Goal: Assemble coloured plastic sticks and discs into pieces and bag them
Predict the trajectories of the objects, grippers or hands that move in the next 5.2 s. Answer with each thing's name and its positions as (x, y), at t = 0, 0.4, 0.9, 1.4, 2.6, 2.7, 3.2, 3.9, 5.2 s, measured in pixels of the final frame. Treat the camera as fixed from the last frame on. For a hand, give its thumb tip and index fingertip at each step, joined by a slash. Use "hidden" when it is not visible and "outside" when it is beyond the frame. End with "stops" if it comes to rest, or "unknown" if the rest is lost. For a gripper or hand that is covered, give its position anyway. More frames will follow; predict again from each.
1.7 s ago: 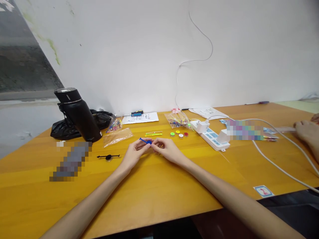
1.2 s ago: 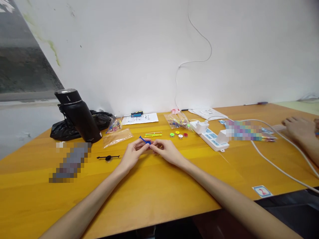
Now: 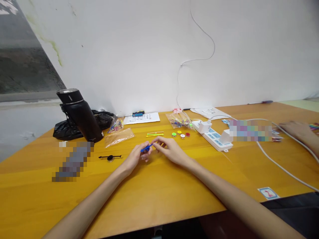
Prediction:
blue stick-and-disc piece: (146, 149) (144, 145) (122, 141) (113, 151) stops
green plastic disc: (174, 134) (174, 134) (174, 134) (174, 134) (154, 147) stops
left hand: (149, 142)/(149, 154) (145, 138)/(147, 150) (163, 164)/(163, 170) (162, 165)/(164, 171) (155, 148)/(154, 146) (155, 148)/(155, 147) stops
right hand: (153, 144)/(151, 146) (153, 145)/(153, 150) (129, 140)/(131, 144) (133, 143)/(127, 143) (157, 150)/(154, 146) (155, 152)/(154, 148) (163, 143)/(159, 137) (165, 140)/(163, 140) (167, 135)/(168, 135)

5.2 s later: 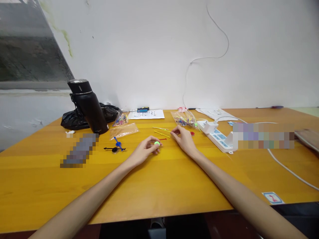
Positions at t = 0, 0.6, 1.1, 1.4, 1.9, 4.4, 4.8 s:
green plastic disc: (157, 143) (156, 137) (155, 136) (156, 137) (155, 138) (111, 146) (111, 146)
green plastic stick: (166, 131) (158, 129) (154, 135) (154, 136) (153, 138) (110, 146) (110, 146)
yellow plastic disc: (184, 130) (184, 130) (184, 130) (184, 130) (184, 130) (184, 130) (177, 133)
left hand: (161, 144)/(160, 144) (158, 140)/(158, 134) (157, 139)/(158, 133) (158, 139)/(158, 134) (157, 139)/(156, 134) (158, 151)/(160, 145) (159, 150)/(163, 151)
right hand: (172, 132)/(172, 133) (167, 135)/(165, 133) (164, 139)/(162, 138) (163, 139)/(162, 138) (161, 143)/(159, 140) unknown

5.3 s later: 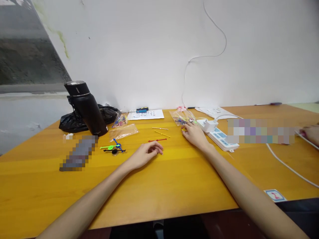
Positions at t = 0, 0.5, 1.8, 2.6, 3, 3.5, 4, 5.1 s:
yellow plastic disc: (168, 136) (158, 140) (153, 139) stops
yellow plastic stick: (162, 133) (162, 133) (157, 137) (153, 138) (152, 138) (152, 137) (152, 138) (154, 140)
left hand: (160, 150)/(163, 151) (158, 142)/(158, 138) (154, 138)/(155, 135) (155, 140)/(155, 134) (156, 140)/(156, 136) (157, 141)/(156, 136) (155, 139)/(156, 135) (151, 136)/(151, 130)
right hand: (183, 130)/(182, 129) (160, 143)/(158, 140) (162, 138)/(162, 138) (162, 139)/(163, 138) (161, 140)/(161, 139) (160, 141)/(161, 140) (160, 142)/(160, 140) (159, 141)/(157, 142)

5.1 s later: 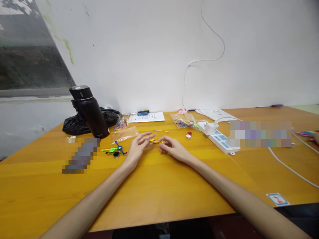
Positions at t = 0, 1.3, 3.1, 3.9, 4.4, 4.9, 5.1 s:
yellow plastic disc: (153, 141) (155, 136) (107, 162) stops
yellow plastic stick: (155, 142) (154, 136) (109, 161) stops
white plastic disc: (188, 136) (188, 136) (188, 136) (171, 136) (158, 145) stops
right hand: (160, 144)/(158, 144) (165, 138)/(165, 144) (137, 138)/(134, 142) (170, 137)/(167, 136) (161, 143)/(158, 141) (166, 139)/(165, 134) (168, 139)/(166, 135)

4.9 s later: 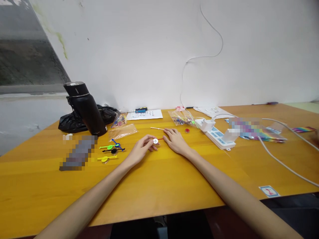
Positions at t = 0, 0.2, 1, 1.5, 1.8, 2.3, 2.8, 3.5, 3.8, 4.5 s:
white plastic disc: (156, 141) (155, 140) (155, 140) (155, 140) (155, 141) (155, 140) (154, 139) (153, 137) (153, 137) (150, 137)
white plastic stick: (158, 128) (158, 129) (162, 128) (163, 129) (164, 130) (162, 134) (164, 126) (151, 136) (151, 138) (149, 138)
left hand: (155, 140)/(157, 140) (155, 139)/(156, 139) (155, 139)/(155, 139) (155, 139)/(155, 139) (155, 139)/(156, 139) (155, 140)/(156, 139) (155, 139)/(155, 138) (154, 137)/(154, 133) (154, 138)/(154, 133) (153, 138)/(152, 134)
right hand: (164, 136)/(163, 131) (166, 136)/(164, 132) (168, 135)/(164, 134) (170, 135)/(165, 135) (172, 133)/(170, 133) (171, 133)/(171, 135) (169, 131)/(170, 132) (161, 136)/(160, 134) (160, 138)/(159, 137) (159, 140)/(156, 140)

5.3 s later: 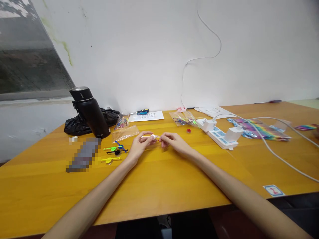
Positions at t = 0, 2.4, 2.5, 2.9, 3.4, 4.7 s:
white plastic disc: (153, 137) (107, 156) stops
white plastic stick: (152, 137) (109, 154) stops
red plastic disc: (189, 131) (189, 131) (189, 131) (180, 131) (167, 131) (146, 134)
red plastic stick: (158, 141) (158, 141) (158, 141) (158, 141) (158, 141) (161, 134)
right hand: (161, 137)/(160, 142) (122, 144)/(127, 149) (141, 135)/(142, 139) (185, 132)/(182, 133) (168, 135)/(167, 131) (168, 135)/(168, 136)

